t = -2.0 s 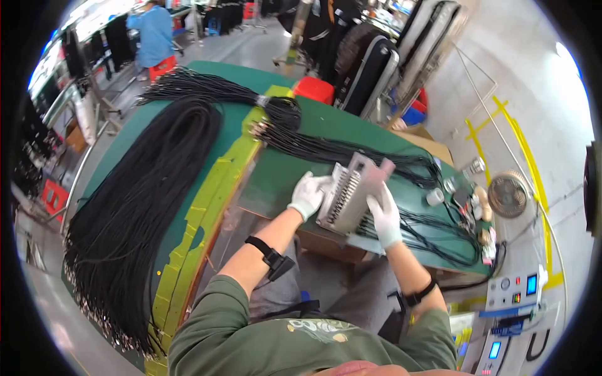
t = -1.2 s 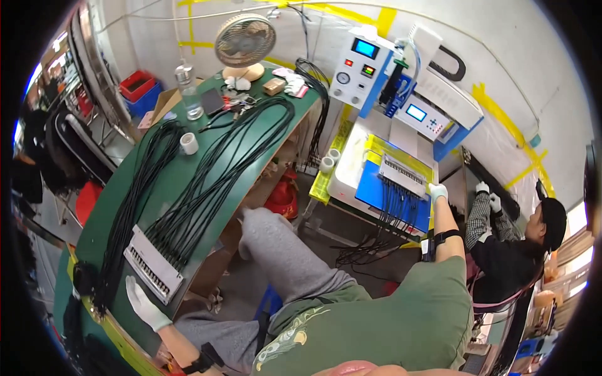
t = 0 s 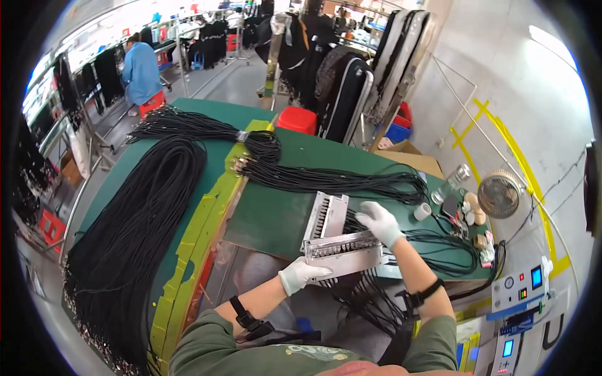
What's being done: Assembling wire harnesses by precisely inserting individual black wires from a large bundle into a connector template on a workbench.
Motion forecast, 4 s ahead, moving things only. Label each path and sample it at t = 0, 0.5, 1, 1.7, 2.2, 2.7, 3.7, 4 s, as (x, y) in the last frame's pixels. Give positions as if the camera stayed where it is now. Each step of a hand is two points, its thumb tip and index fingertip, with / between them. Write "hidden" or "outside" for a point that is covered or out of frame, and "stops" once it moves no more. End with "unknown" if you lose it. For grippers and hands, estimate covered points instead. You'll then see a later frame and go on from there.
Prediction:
metal cable fixture with hinged lid: (326, 217) (331, 226) (433, 254) (489, 362) (466, 360) stops
metal cable fixture with hinged lid: (344, 256) (334, 262) (350, 259) (371, 224) (376, 225) stops
bunch of black cables: (428, 249) (428, 260) (433, 273) (453, 368) (445, 371) (450, 368) (485, 362) (485, 362)
bunch of black cables: (369, 301) (357, 306) (373, 301) (399, 289) (403, 290) (403, 289) (403, 295) (404, 297)
left hand: (329, 273)/(335, 259) (313, 277)/(320, 264) (334, 266)/(342, 251) (364, 226)/(368, 224) (370, 227)/(370, 221) stops
right hand: (358, 214)/(362, 206) (324, 209)/(336, 203) (477, 267)/(485, 265) (496, 375)/(488, 374) (477, 370)/outside (475, 372)/outside outside outside

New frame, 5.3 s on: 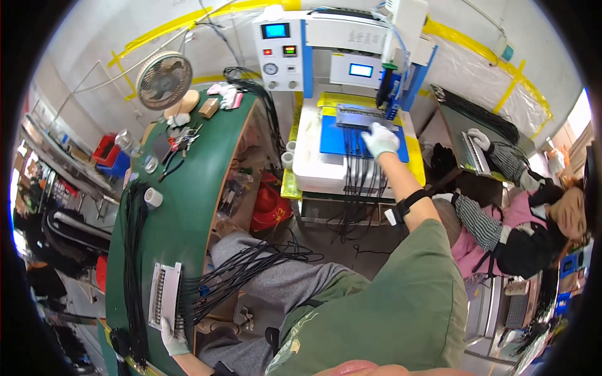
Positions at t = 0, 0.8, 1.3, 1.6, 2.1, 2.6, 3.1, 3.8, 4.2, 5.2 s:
metal cable fixture with hinged lid: (167, 295) (180, 321) (184, 321) (175, 354) (177, 356) (184, 336) (189, 318) (197, 300) stops
bunch of black cables: (235, 270) (225, 318) (224, 331) outside outside (197, 375) outside outside outside (133, 344)
left hand: (161, 318)/(163, 309) (191, 357)/(175, 355) (197, 363)/(185, 365) outside outside (203, 370)/(177, 363) (203, 368)/(176, 361) outside/(210, 367) outside outside
right hand: (363, 132)/(371, 131) (177, 304)/(187, 298) (173, 305)/(180, 302) outside (232, 297)/(234, 287) (221, 361)/(215, 356) (210, 362)/(217, 361) (247, 374)/(252, 367) (245, 324)/(228, 321) (170, 338)/(148, 332)

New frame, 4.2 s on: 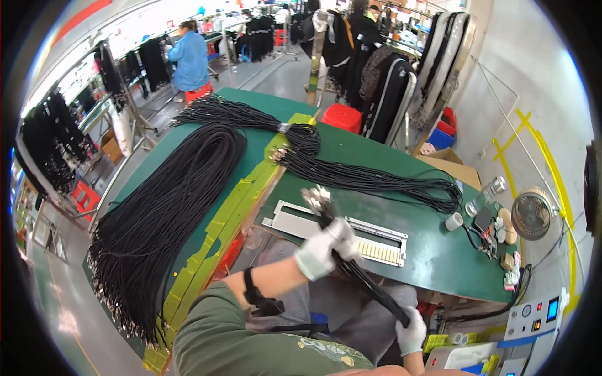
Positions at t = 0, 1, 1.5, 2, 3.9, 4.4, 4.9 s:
metal cable fixture with hinged lid: (376, 243) (376, 243) (373, 249) (373, 245) (359, 230) stops
bunch of black cables: (356, 268) (356, 166) hidden hidden hidden hidden hidden
left hand: (339, 219)/(346, 240) (303, 185)/(301, 177) (313, 140)/(312, 132) (322, 179)/(336, 152) (219, 142)/(208, 138) (222, 141)/(211, 140) (223, 138)/(213, 138)
right hand: (398, 321)/(405, 308) (375, 228)/(382, 202) (373, 244)/(390, 227) (378, 241)/(389, 228) (369, 236)/(371, 226) stops

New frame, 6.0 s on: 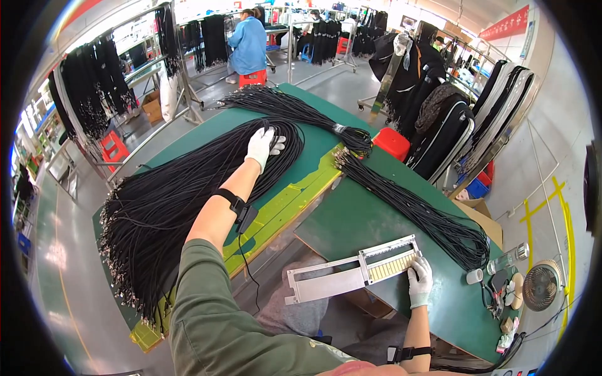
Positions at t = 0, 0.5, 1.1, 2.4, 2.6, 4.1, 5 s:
bunch of black cables: hidden hidden hidden (246, 155) (244, 155) (245, 233) (270, 235)
left hand: (271, 128)/(274, 130) (271, 129)/(274, 132) (273, 129)/(277, 132) (284, 140)/(278, 139) (283, 139)/(276, 139) (305, 267)/(297, 252) (240, 230)/(253, 223)

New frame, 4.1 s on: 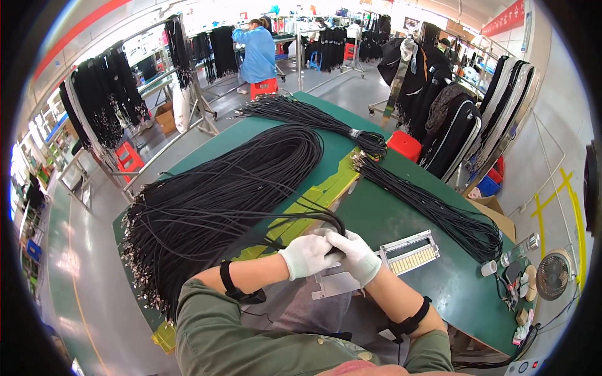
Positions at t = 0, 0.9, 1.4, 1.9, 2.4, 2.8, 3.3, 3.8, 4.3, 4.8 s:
bunch of black cables: (282, 226) (319, 236) (365, 250) (410, 254) (485, 291) (478, 306) (473, 309) (470, 306) (474, 295) (474, 273)
left hand: (337, 255)/(329, 242) (279, 222)/(292, 215) (160, 178)/(167, 171) (282, 201)/(287, 197) (425, 274)/(423, 268) (422, 281)/(421, 274) (385, 266)/(389, 249) (384, 285)/(386, 260) (398, 257)/(396, 240) (401, 245)/(402, 232)
right hand: (330, 237)/(319, 233) (343, 239)/(337, 245) (478, 235)/(468, 237) (495, 272)/(491, 273) (465, 285)/(474, 271) (431, 286)/(434, 281) (436, 284)/(439, 281) (434, 287)/(437, 280) (444, 273)/(449, 266) (428, 254)/(429, 248)

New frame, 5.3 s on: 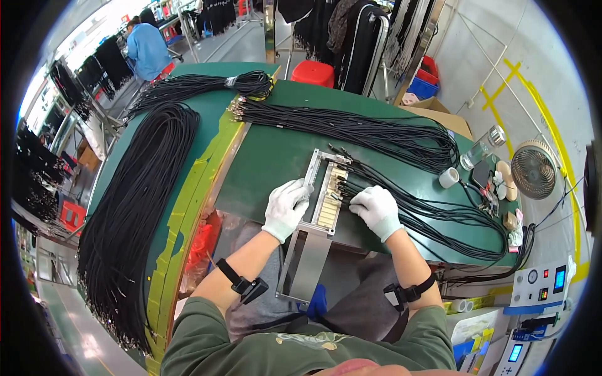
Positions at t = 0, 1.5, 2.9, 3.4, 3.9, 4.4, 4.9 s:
bunch of black cables: (435, 216) (411, 209) stops
left hand: (308, 203)/(310, 187) (320, 221)/(312, 215) (301, 205)/(299, 198) (324, 229)/(326, 216) (316, 219)/(311, 214) (301, 204)/(298, 203) (300, 199)/(300, 195)
right hand: (353, 210)/(354, 203) (322, 225)/(324, 218) (347, 221)/(348, 220) (343, 219)/(347, 218) (327, 222)/(330, 215) (341, 214)/(342, 209) (346, 218)/(349, 216)

